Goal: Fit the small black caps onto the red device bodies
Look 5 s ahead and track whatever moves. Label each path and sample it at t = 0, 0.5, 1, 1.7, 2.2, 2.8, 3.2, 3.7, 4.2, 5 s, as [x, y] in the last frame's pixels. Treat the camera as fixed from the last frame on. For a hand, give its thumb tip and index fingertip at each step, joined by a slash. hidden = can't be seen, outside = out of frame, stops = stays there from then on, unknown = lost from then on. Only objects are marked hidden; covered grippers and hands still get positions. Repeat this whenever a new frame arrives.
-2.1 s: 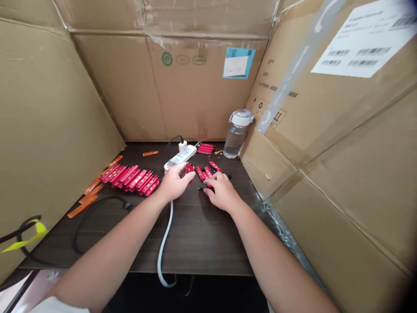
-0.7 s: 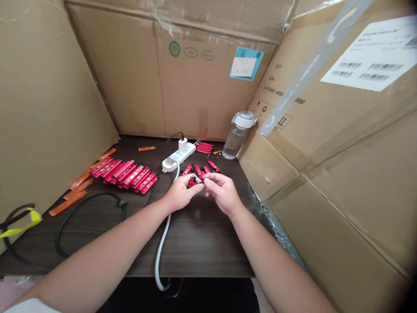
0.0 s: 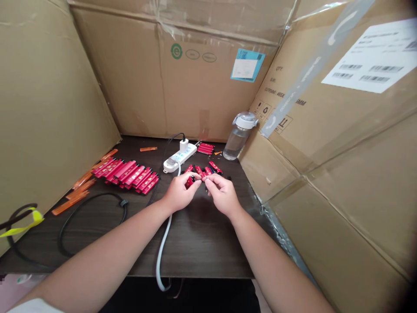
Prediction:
red lighter body: [190, 182] [189, 186] [189, 188] [189, 189] [188, 186] [195, 181] [198, 183] [199, 183] [200, 183] [196, 183]
left hand: [201, 182]/[201, 180] [199, 185]/[202, 185] [197, 186]/[200, 187] [198, 186]/[200, 188] [199, 183]/[201, 183] [203, 186]/[203, 184] [205, 188]/[206, 183] [206, 189]/[207, 186] [207, 190]/[207, 190] [204, 187]/[204, 184]
right hand: [206, 180]/[202, 183] [202, 185]/[200, 191] [201, 184]/[201, 188] [199, 185]/[200, 189] [201, 184]/[200, 185] [213, 175]/[213, 175] [207, 180]/[206, 180] [206, 182]/[205, 186] [207, 182]/[206, 186] [215, 174]/[215, 178]

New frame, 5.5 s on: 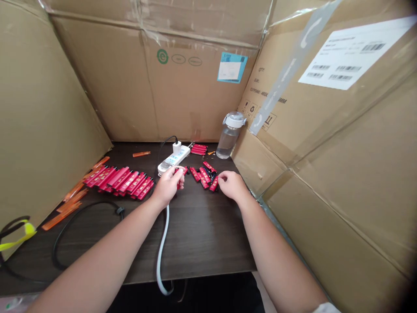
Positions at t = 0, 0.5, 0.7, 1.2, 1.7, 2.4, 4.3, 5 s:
red lighter body: [180, 177] [166, 168] [159, 160] [155, 160] [157, 162] [161, 164] [168, 169] [169, 170]
left hand: [184, 169]/[185, 170] [168, 157]/[168, 153] [166, 157]/[164, 151] [162, 157]/[160, 151] [164, 159]/[162, 153] [168, 161]/[167, 156] [175, 168]/[175, 160] [176, 168]/[177, 161]
right hand: [219, 179]/[216, 181] [215, 178]/[212, 179] [206, 180]/[202, 178] [179, 173]/[179, 175] [178, 172]/[177, 171] [200, 163]/[200, 165] [188, 171]/[188, 167] [178, 169]/[177, 165]

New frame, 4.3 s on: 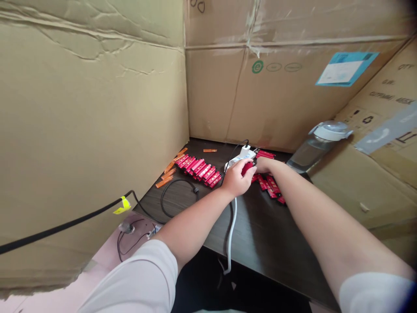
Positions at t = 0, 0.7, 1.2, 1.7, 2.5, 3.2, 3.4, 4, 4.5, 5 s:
red lighter body: [247, 168] [248, 169] [252, 173] [263, 183] [259, 183] [259, 182] [259, 181] [259, 178] [264, 179] [263, 178]
left hand: [255, 168]/[255, 161] [256, 169]/[256, 162] [261, 174]/[261, 166] [271, 189]/[272, 181] [267, 189]/[265, 181] [268, 187]/[267, 180] [268, 187]/[266, 179] [267, 183]/[267, 179] [274, 182]/[274, 181] [268, 181]/[271, 174]
right hand: [253, 174]/[255, 171] [245, 170]/[245, 166] [258, 158]/[263, 164] [276, 183]/[279, 184] [279, 181]/[275, 183] [280, 180]/[275, 182] [279, 180]/[273, 182] [283, 177]/[280, 184] [288, 176]/[282, 181] [287, 177]/[280, 180]

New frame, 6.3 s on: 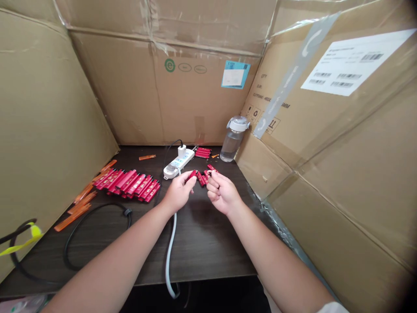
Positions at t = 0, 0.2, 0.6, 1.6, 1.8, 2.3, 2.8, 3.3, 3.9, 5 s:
red lighter body: [191, 177] [192, 186] [187, 185] [189, 191] [190, 190] [187, 188] [184, 185] [189, 190] [197, 191] [196, 185]
small black cap: hidden hidden hidden hidden hidden hidden hidden [222, 194] [214, 176] [201, 181]
left hand: [197, 177]/[200, 176] [197, 176]/[201, 179] [189, 174]/[193, 178] [197, 177]/[198, 185] [196, 178]/[198, 182] [194, 175]/[197, 180] [190, 172]/[193, 177] [198, 178]/[201, 186] [205, 185]/[203, 190] [206, 187]/[206, 189]
right hand: [211, 171]/[211, 175] [211, 171]/[212, 176] [197, 182]/[195, 183] [211, 185]/[204, 178] [210, 189]/[203, 179] [213, 172]/[215, 172] [225, 179]/[224, 182] [223, 199]/[219, 193] [214, 177]/[213, 177] [204, 182]/[204, 181]

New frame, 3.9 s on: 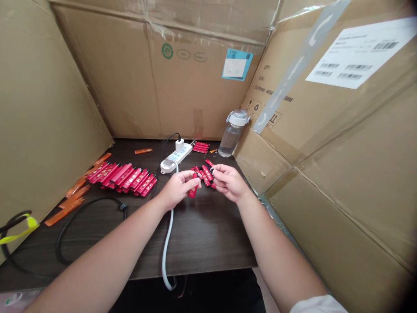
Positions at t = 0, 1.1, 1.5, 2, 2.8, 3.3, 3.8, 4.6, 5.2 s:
red lighter body: [194, 186] [193, 180] [194, 181] [195, 178] [194, 178] [190, 183] [191, 191] [186, 187] [182, 184]
small black cap: [212, 170] [199, 175] [199, 177] [199, 175] [197, 176] [194, 170] hidden hidden hidden
left hand: [203, 179]/[200, 185] [204, 181]/[204, 183] [203, 183]/[204, 184] [202, 181]/[205, 176] [201, 181]/[205, 177] [196, 173]/[199, 175] [198, 174]/[201, 165] [196, 173]/[196, 185] [182, 168]/[181, 178]
right hand: [212, 171]/[212, 171] [202, 177]/[202, 175] [201, 177]/[200, 176] [201, 176]/[199, 172] [200, 177]/[198, 173] [198, 180]/[196, 174] [193, 185]/[191, 177] [193, 185]/[192, 187] [196, 188]/[196, 192]

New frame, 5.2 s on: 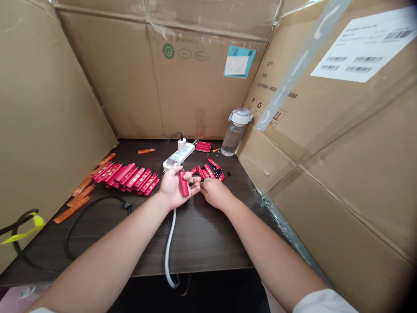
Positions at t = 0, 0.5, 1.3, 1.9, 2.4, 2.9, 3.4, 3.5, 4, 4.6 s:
red lighter body: [184, 183] [184, 184] [190, 187] [191, 186] [190, 183] [192, 179] [192, 182] [193, 182] [191, 189] [193, 183]
left hand: [184, 167]/[183, 178] [185, 167]/[183, 178] [191, 169]/[191, 180] [190, 169]/[191, 179] [198, 171]/[195, 180] [204, 185]/[201, 181] [201, 180]/[197, 190] [201, 180]/[196, 191] [202, 179]/[203, 189] [199, 171]/[198, 183]
right hand: [198, 188]/[199, 192] [202, 185]/[200, 185] [196, 187]/[192, 186] [198, 184]/[192, 183] [206, 171]/[205, 173] [204, 177]/[204, 172] [204, 179]/[203, 176] [204, 179]/[204, 177] [204, 179]/[203, 178] [203, 177]/[197, 175]

